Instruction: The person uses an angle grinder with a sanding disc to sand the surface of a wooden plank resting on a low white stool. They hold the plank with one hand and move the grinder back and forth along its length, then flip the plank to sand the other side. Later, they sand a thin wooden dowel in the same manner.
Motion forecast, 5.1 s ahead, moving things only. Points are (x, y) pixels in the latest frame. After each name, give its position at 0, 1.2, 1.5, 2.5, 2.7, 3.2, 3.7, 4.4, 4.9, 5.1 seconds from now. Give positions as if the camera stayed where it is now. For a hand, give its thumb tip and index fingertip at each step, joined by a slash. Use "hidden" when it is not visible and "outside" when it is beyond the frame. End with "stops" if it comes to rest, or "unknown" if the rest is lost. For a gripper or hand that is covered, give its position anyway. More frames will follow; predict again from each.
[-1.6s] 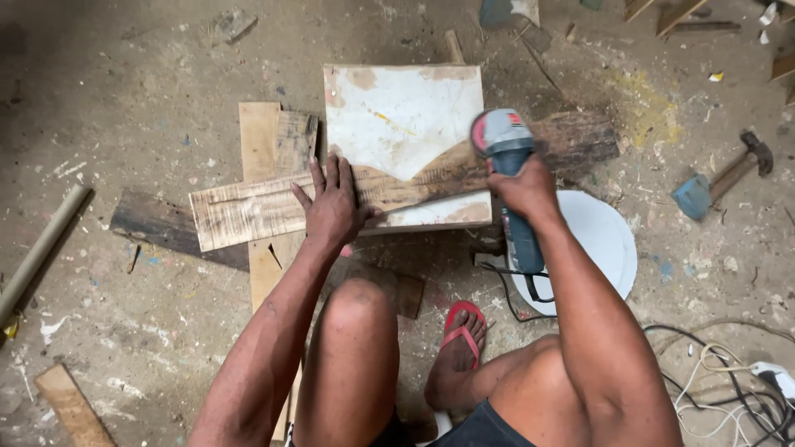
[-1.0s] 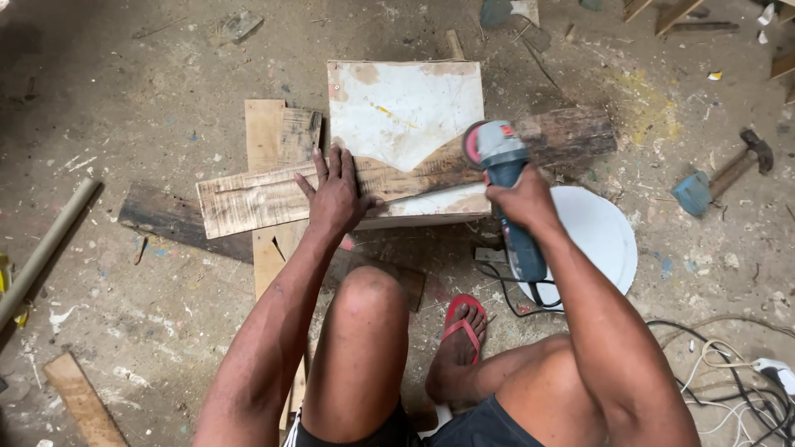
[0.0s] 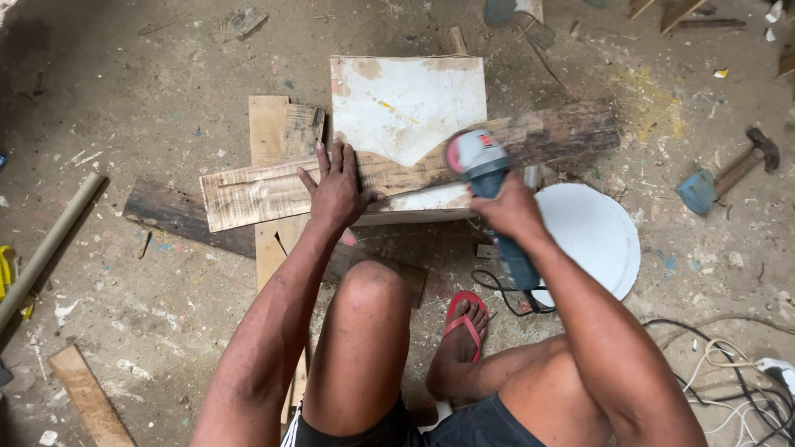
blue and silver angle grinder: (496, 201) (536, 200) (515, 203) (488, 215) (470, 222) (462, 224) (568, 205) (536, 201) (529, 201) (568, 197)
right hand: (465, 206)/(489, 192) (505, 196)/(531, 190) (486, 203)/(510, 192) (464, 219)/(491, 201) (448, 226)/(475, 206) (442, 226)/(467, 209) (545, 199)/(574, 195) (511, 192)/(540, 187) (504, 196)/(532, 188) (543, 192)/(575, 185)

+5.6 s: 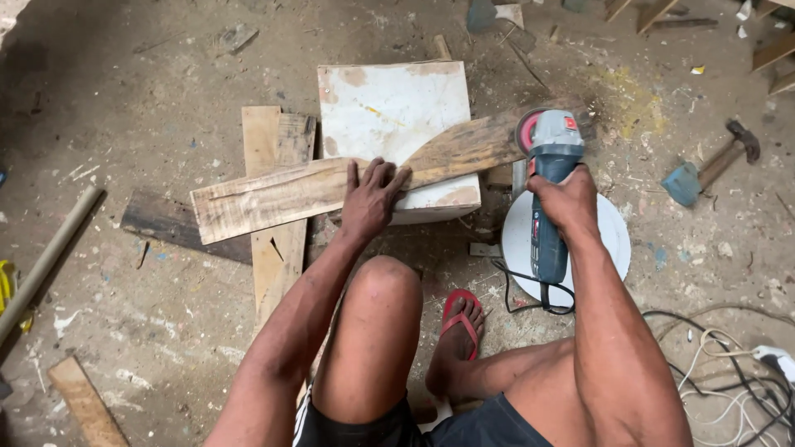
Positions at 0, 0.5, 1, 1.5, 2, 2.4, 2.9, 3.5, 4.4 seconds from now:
blue and silver angle grinder: (551, 189) (476, 197) (437, 192) (506, 164) (430, 185) (518, 151) (518, 149) (518, 144) (421, 184)
long notched wooden plank: (390, 178) (341, 211) (327, 222) stops
left hand: (404, 193)/(409, 170) (353, 237)/(367, 207) (353, 223)/(380, 191) stops
right hand: (527, 187)/(552, 180) (451, 200)/(478, 185) (412, 189)/(439, 173) (482, 156)/(516, 149) (402, 181)/(431, 168) (499, 146)/(525, 139) (497, 146)/(521, 141) (499, 143)/(517, 139) (392, 186)/(420, 169)

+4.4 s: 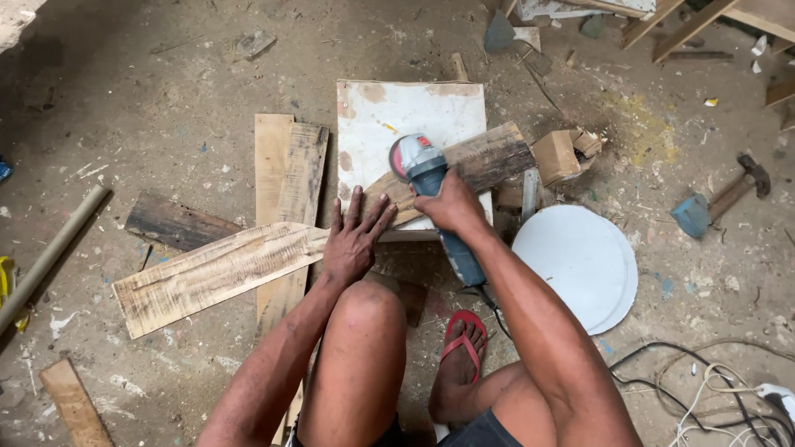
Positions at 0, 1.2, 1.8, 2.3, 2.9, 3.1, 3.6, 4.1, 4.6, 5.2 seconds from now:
blue and silver angle grinder: (439, 204) (537, 205) (481, 216) (553, 182) (543, 175) (541, 176) (538, 172) (522, 201) (503, 218) (568, 201)
left hand: (365, 239)/(394, 206) (366, 239)/(393, 205) (365, 239)/(393, 205) (368, 239)/(395, 206) (370, 239)/(394, 207) (371, 238)/(393, 206) (373, 240)/(394, 207) (377, 244)/(394, 206) (390, 234)/(392, 205) (388, 236)/(393, 206)
right hand: (411, 205)/(438, 188) (509, 198)/(533, 193) (454, 216)/(481, 199) (532, 175)/(553, 173) (520, 171)/(544, 165) (520, 171)/(546, 164) (515, 169)/(538, 164) (488, 195)/(517, 190) (473, 216)/(497, 205) (545, 194)/(570, 193)

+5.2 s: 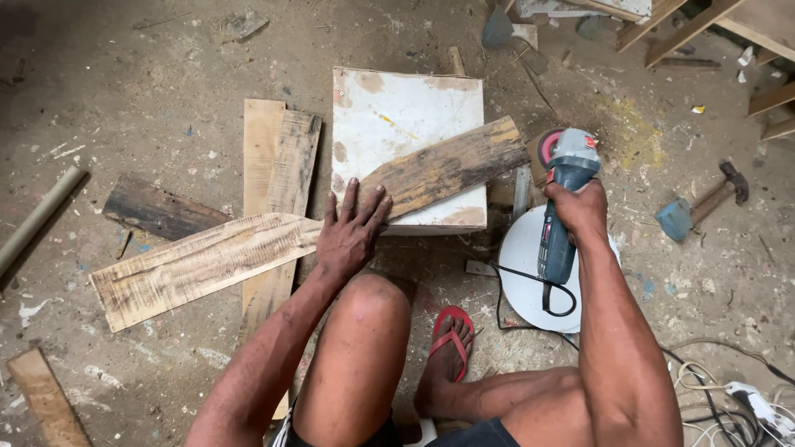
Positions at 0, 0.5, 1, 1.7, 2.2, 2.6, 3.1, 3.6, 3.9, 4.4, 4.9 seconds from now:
blue and silver angle grinder: (564, 199) (531, 207) (502, 218) (536, 208) (527, 211) (508, 225) (481, 227) (540, 207) (558, 199) stops
right hand: (543, 191)/(566, 191) (505, 205)/(528, 197) (476, 211)/(504, 202) (513, 203)/(535, 197) (505, 208)/(525, 201) (488, 222)/(510, 210) (457, 227)/(483, 213) (515, 205)/(536, 197) (536, 195)/(559, 187) (536, 188)/(553, 191) (533, 194)/(552, 191)

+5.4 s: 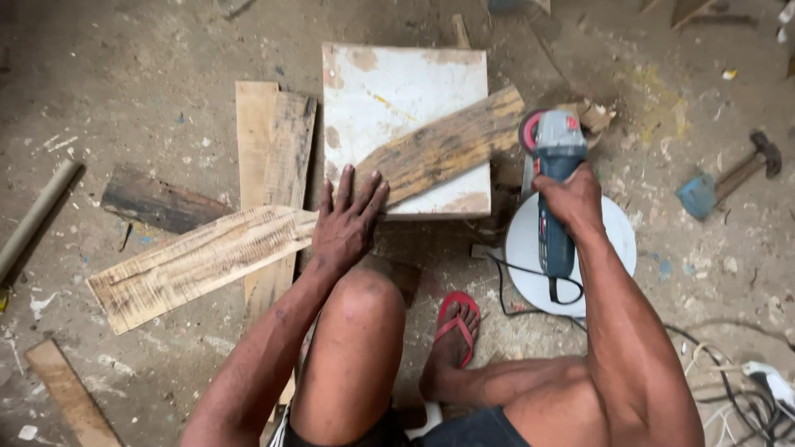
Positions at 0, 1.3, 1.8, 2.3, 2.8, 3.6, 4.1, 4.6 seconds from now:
blue and silver angle grinder: (559, 186) (501, 188) (549, 176) (565, 172) (550, 164) (539, 173) (517, 176) (543, 152)
right hand: (535, 183)/(558, 177) (470, 190)/(498, 176) (520, 169)/(547, 165) (540, 165)/(560, 165) (527, 155)/(549, 154) (511, 173)/(538, 162) (489, 176)/(511, 164) (517, 151)/(536, 146)

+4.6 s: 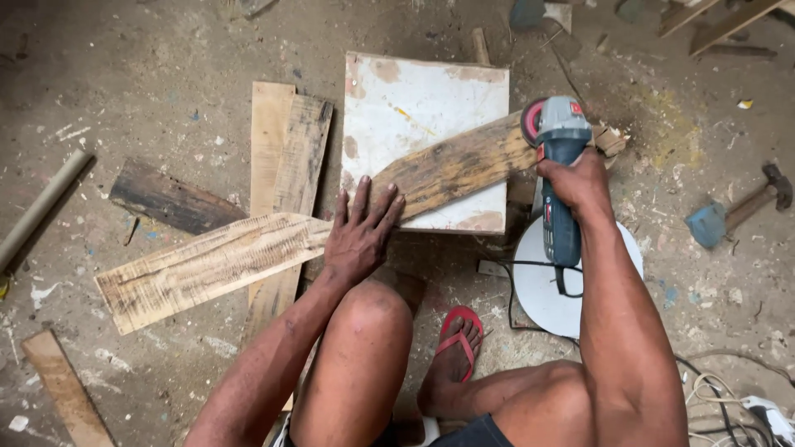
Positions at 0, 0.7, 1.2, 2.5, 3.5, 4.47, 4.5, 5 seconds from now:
blue and silver angle grinder: (563, 174) (557, 167) (530, 202) (661, 271) (526, 253) (570, 235) (574, 233) (545, 247)
long notched wooden plank: (338, 228) (340, 231) (339, 230) (357, 220) (396, 210) (402, 210) stops
left hand: (387, 231)/(401, 198) (386, 234)/(401, 201) (390, 232)/(401, 200) (326, 236)/(349, 213) (374, 223)/(380, 213) (376, 225)/(378, 217) stops
right hand: (536, 172)/(555, 167) (534, 163)/(556, 157) (495, 198)/(521, 189) (649, 262)/(662, 240) (492, 251)/(523, 235) (538, 228)/(567, 218) (545, 226)/(575, 216) (519, 244)/(541, 229)

